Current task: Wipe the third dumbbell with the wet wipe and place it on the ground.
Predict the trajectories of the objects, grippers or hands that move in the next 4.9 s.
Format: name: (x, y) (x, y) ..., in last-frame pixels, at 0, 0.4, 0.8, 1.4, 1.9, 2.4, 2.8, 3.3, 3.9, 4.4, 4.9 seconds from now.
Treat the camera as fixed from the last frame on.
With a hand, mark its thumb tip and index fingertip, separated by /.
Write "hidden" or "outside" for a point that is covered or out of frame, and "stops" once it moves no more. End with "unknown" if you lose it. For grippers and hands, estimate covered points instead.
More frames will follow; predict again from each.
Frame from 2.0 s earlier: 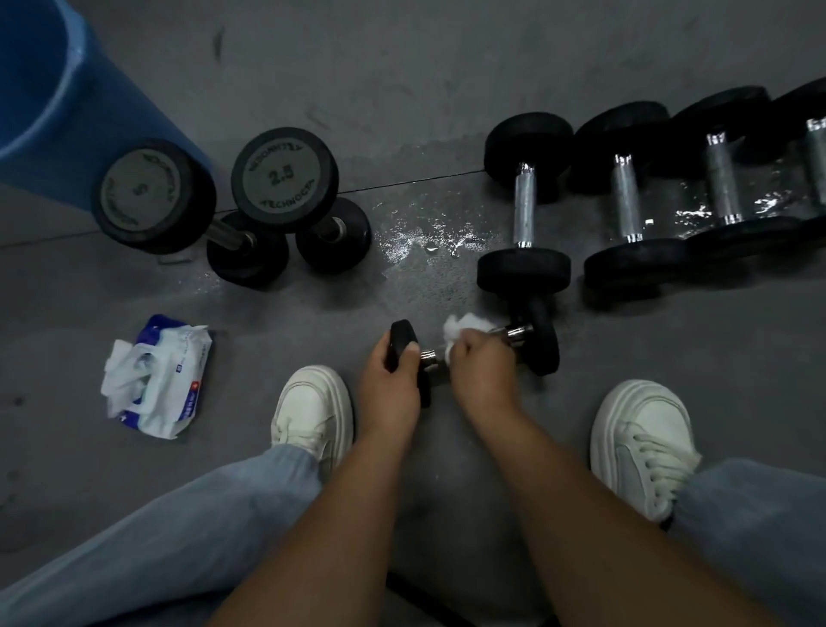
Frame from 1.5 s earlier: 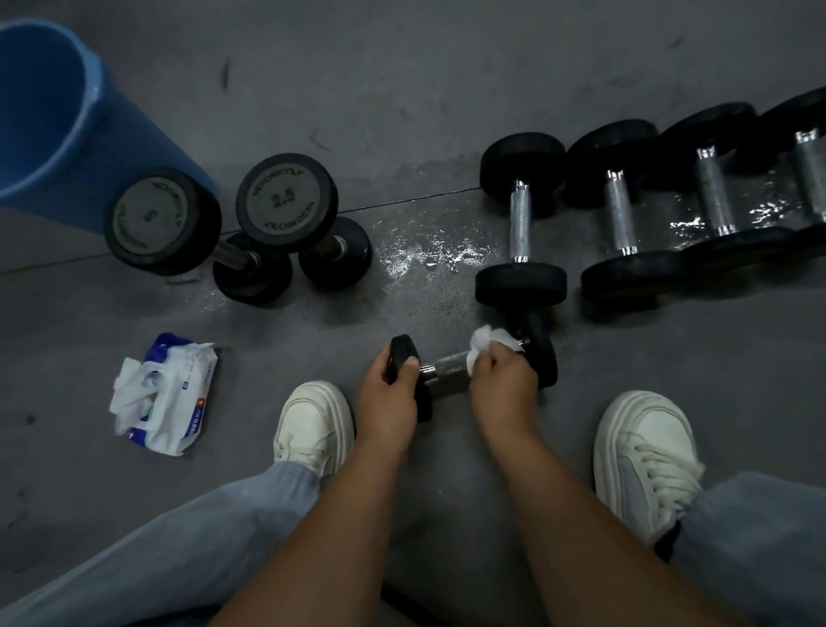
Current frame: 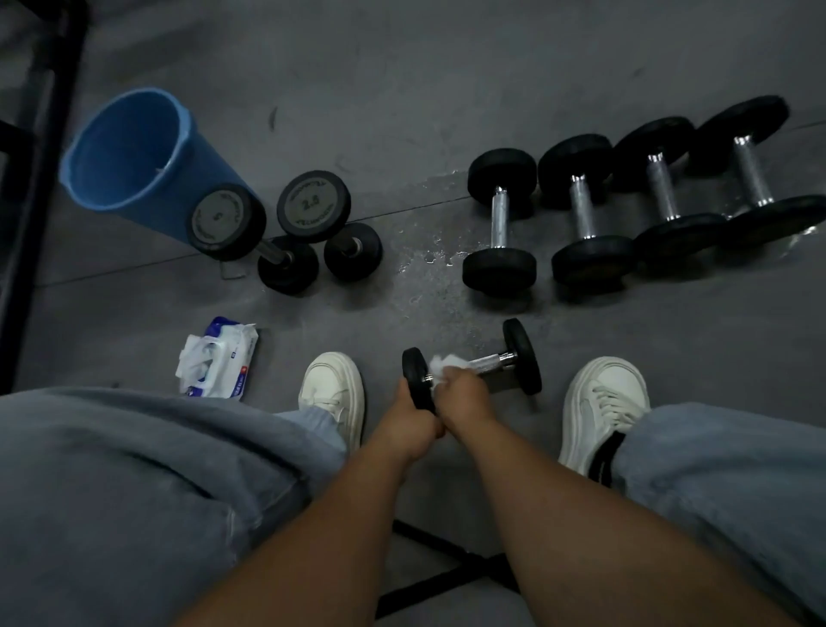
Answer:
small black 2.5 dumbbell: (471, 368) (470, 364) (465, 350) stops
white wet wipe: (448, 366) (453, 355) (477, 333) (459, 336) (436, 381) (455, 363) (448, 371) (458, 338) (455, 341) (437, 379) (459, 339)
left hand: (442, 435)/(431, 384) (439, 435)/(418, 371) (420, 407)/(420, 353) (426, 398)/(416, 344) (422, 394)/(431, 349) (422, 393)/(430, 352) (423, 402)/(433, 358) (421, 409)/(426, 345) stops
right hand: (443, 369)/(440, 374) (453, 366)/(453, 369) (459, 351)/(468, 330) (445, 359)/(444, 344) (439, 381)/(440, 382) (450, 361)/(457, 360) (446, 367)/(443, 374) (471, 338)/(465, 336) (456, 355)/(452, 335) (441, 371)/(433, 379) (456, 345)/(452, 339)

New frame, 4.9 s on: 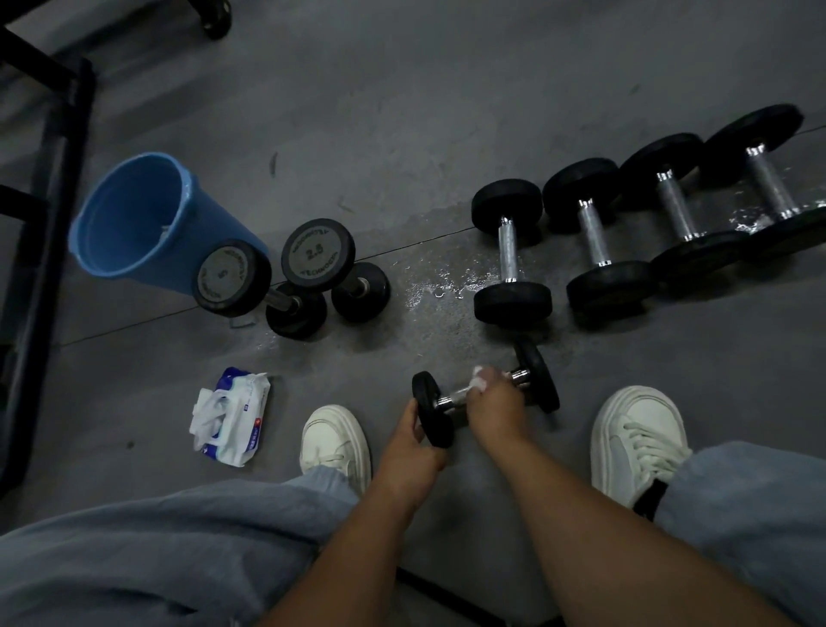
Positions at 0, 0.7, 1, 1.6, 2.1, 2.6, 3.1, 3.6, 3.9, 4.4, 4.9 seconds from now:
white wet wipe: (476, 380) (464, 393) (458, 374) (469, 382) (474, 412) (464, 404) (452, 402) (458, 386) (494, 418) (487, 392) (473, 356)
left hand: (444, 461)/(438, 399) (441, 463)/(430, 397) (440, 464)/(431, 397) (440, 463)/(431, 399) (440, 463)/(433, 399) (439, 465)/(432, 402) (441, 461)/(436, 401) (441, 457)/(438, 400) (441, 415)/(443, 410) (415, 369)/(453, 398) (421, 357)/(445, 378)
right hand: (474, 387)/(469, 380) (467, 385)/(460, 389) (462, 381)/(457, 373) (467, 385)/(456, 378) (479, 409)/(473, 406) (463, 402)/(462, 400) (450, 400)/(445, 404) (456, 398)/(452, 393) (490, 421)/(482, 420) (493, 394)/(485, 391) (476, 399)/(463, 357)

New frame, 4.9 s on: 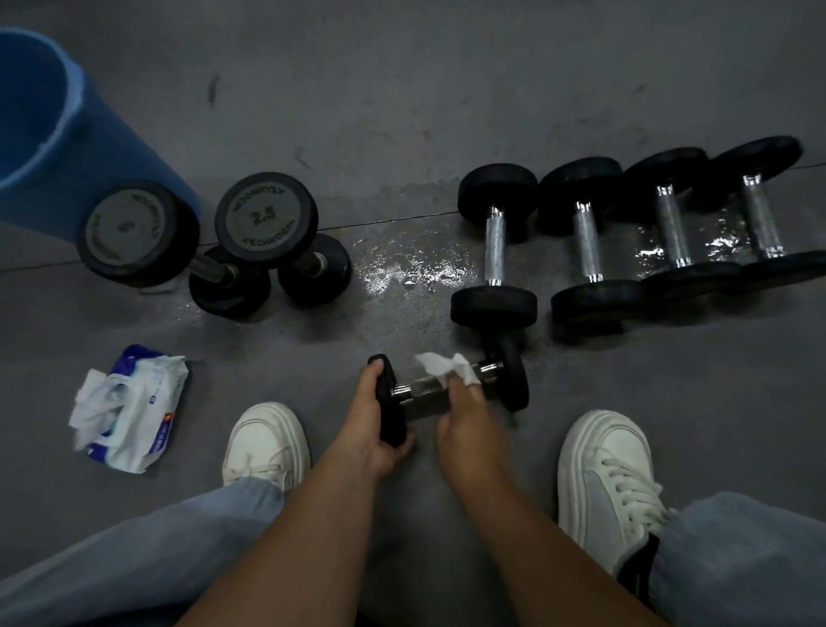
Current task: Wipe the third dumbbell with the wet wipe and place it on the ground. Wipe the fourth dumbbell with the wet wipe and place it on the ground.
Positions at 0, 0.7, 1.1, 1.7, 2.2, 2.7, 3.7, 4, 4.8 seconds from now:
small black 2.5 dumbbell: (448, 384) (371, 380) (391, 310) (396, 210) (401, 220) stops
thicker black dumbbell with chrome handle: (496, 247) (496, 247) (496, 247) (496, 247) (491, 255) (455, 401) (462, 414) (460, 411) (465, 408)
white wet wipe: (448, 367) (492, 358) (476, 267) (496, 232) (513, 224) (483, 280) (415, 407) (417, 410) (412, 387)
left hand: (387, 361)/(411, 387) (413, 436)/(347, 324) (435, 337)/(382, 230) (454, 216)/(430, 165) (528, 305)/(468, 306) (399, 461)/(387, 386) (405, 469)/(397, 373) stops
right hand: (446, 417)/(436, 366) (503, 460)/(491, 399) (484, 358)/(479, 304) (502, 237)/(506, 237) (477, 241)/(486, 247) (452, 381)/(459, 399) (420, 401)/(417, 425) (419, 408)/(413, 425) (415, 399)/(414, 401)

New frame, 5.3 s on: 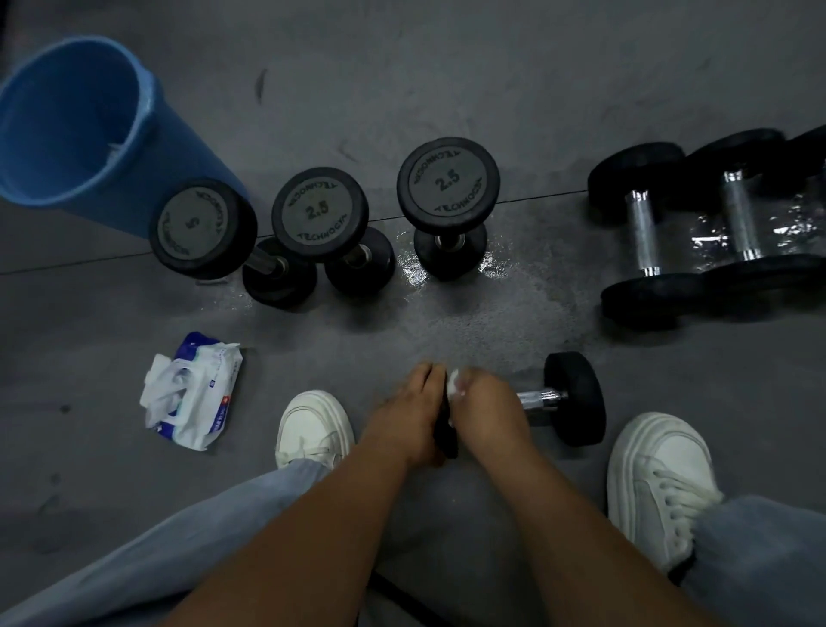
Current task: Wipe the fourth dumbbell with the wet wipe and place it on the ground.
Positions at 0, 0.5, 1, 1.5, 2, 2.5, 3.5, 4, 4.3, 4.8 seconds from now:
white wet wipe: (454, 384) (460, 407) (451, 376) (455, 399) (460, 423) (459, 387) (464, 390) (472, 375) (460, 378) (462, 380)
left hand: (444, 459)/(442, 369) (444, 454)/(439, 358) (448, 453)/(441, 357) (447, 453)/(441, 360) (443, 454)/(440, 358) (449, 447)/(442, 359) (447, 454)/(442, 364) (444, 459)/(442, 362) (441, 445)/(443, 354) (455, 429)/(438, 349)
right hand: (459, 385)/(457, 387) (461, 411)/(447, 414) (455, 368)/(456, 373) (456, 402)/(444, 413) (455, 426)/(451, 439) (454, 401)/(450, 396) (467, 422)/(459, 392) (464, 398)/(458, 389) (465, 409)/(460, 400) (448, 390)/(443, 387)

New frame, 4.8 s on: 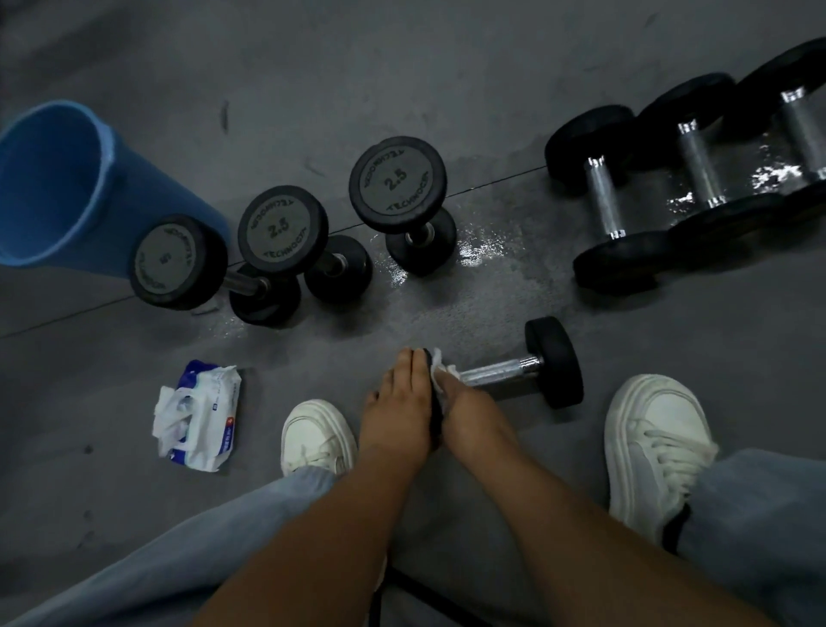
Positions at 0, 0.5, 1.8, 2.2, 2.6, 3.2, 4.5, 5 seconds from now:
thicker black dumbbell with chrome handle: (494, 374) (487, 351) (490, 357) stops
white wet wipe: (443, 370) (436, 350) (439, 360) (438, 363) (447, 375) (435, 368) (440, 344) (436, 361)
left hand: (444, 418)/(416, 343) (424, 406)/(416, 327) (435, 415)/(418, 335) (438, 410)/(421, 339) (436, 409)/(419, 336) (437, 411)/(419, 332) (433, 385)/(421, 332) (434, 412)/(418, 334)
right hand: (428, 381)/(427, 379) (439, 384)/(438, 352) (434, 354)/(443, 358) (439, 381)/(431, 378) (439, 383)/(451, 400) (432, 368)/(427, 366) (420, 393)/(414, 349) (433, 360)/(426, 354)

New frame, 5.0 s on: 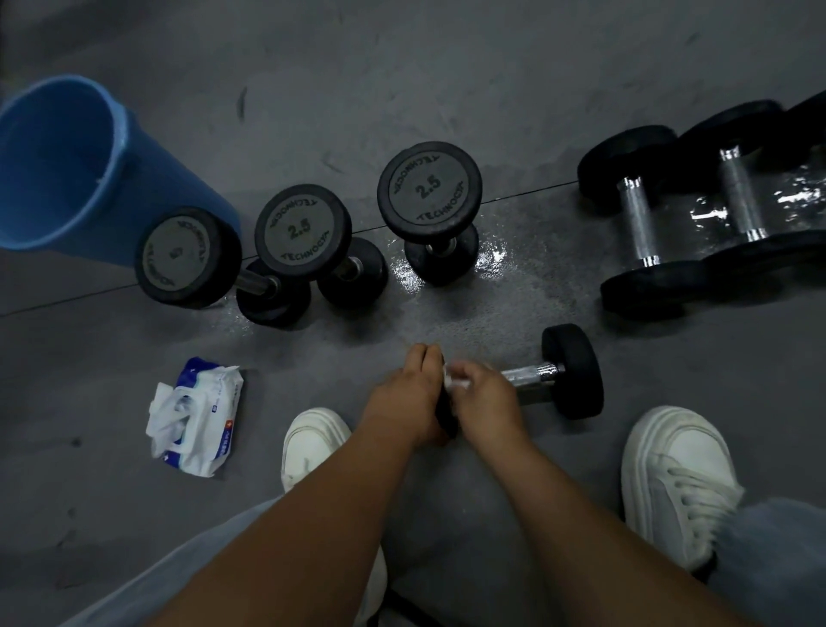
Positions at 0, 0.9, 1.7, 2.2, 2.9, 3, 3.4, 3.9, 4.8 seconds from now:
white wet wipe: (454, 380) (452, 373) (495, 347) (510, 410) (540, 373) (536, 369) (527, 375) (528, 394) (527, 396)
right hand: (452, 379)/(444, 371) (455, 367)/(447, 367) (487, 373)/(488, 350) (511, 418)/(526, 395) (539, 369)/(539, 368) (535, 358)/(536, 361) (524, 356)/(519, 364) (511, 402)/(522, 385) (531, 391)/(532, 390)

